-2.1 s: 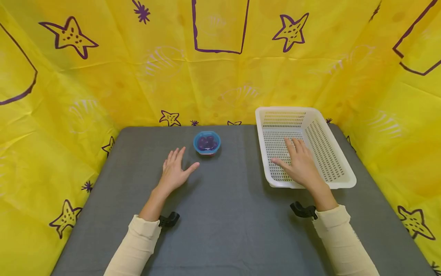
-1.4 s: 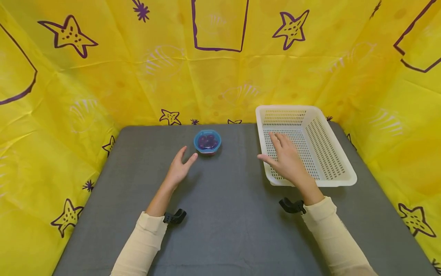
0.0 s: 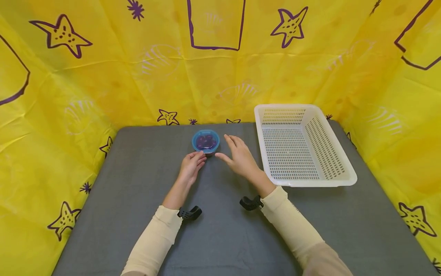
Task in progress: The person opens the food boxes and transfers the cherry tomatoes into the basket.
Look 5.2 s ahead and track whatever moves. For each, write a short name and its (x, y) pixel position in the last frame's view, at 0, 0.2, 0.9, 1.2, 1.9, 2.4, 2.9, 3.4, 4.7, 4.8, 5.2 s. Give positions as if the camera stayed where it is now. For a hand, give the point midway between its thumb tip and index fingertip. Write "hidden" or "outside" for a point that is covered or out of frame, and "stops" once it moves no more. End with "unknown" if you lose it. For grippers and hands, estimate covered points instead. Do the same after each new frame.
right hand: (218, 145) (213, 145) (209, 150) (208, 151) (208, 150) (206, 151) (204, 149) (202, 148) stops

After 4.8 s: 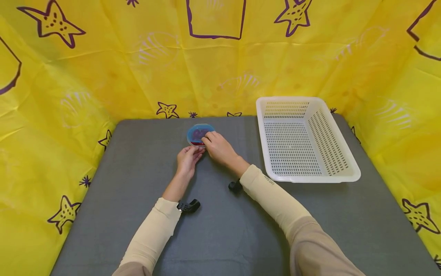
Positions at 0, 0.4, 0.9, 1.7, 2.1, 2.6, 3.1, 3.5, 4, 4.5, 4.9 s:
blue plastic lid: (201, 134) (200, 132) (199, 132) (197, 129) (200, 131) (210, 127) (220, 123) (226, 126) (227, 132) (230, 134) (230, 135)
right hand: (201, 142) (201, 140) (199, 136) (199, 127) (202, 124) (211, 116) (221, 109) (227, 111) (228, 117) (229, 119) (231, 120)

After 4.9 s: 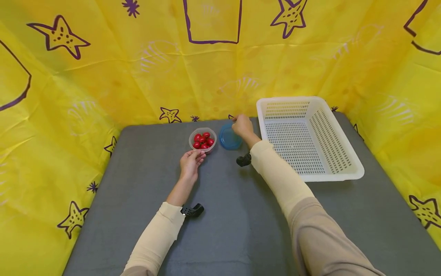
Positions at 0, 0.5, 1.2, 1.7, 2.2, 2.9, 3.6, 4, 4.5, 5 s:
right hand: (232, 122) (231, 130) (231, 135) (231, 132) (224, 125) (203, 125) (198, 136) (197, 140) stops

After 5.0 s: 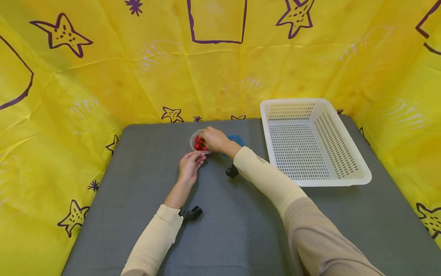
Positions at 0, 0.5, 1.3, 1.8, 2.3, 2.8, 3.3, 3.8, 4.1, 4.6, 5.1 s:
red cherry tomato: hidden hidden (208, 131) (214, 127) (224, 118) (245, 105) (267, 107) (271, 117) (271, 121) (272, 126) (273, 129)
right hand: (199, 142) (197, 140) (205, 133) (210, 129) (220, 120) (243, 106) (265, 107) (269, 118) (271, 124) (270, 125) (272, 121)

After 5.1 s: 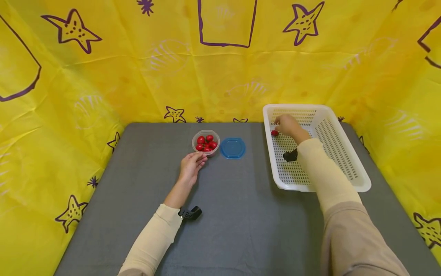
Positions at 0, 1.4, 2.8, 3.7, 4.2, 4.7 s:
right hand: (275, 125) (242, 115) (199, 132) (200, 141) stops

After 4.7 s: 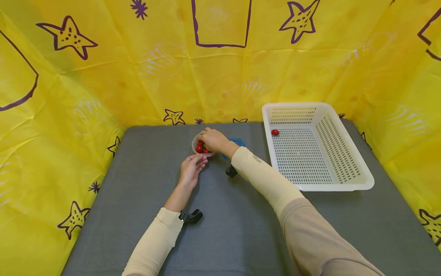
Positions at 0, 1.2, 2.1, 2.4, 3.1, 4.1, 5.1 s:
red cherry tomato: (201, 143) (202, 139) (206, 131) (212, 125) (227, 114) (253, 106) (274, 109)
right hand: (197, 143) (198, 140) (201, 132) (208, 126) (223, 115) (251, 106) (274, 108)

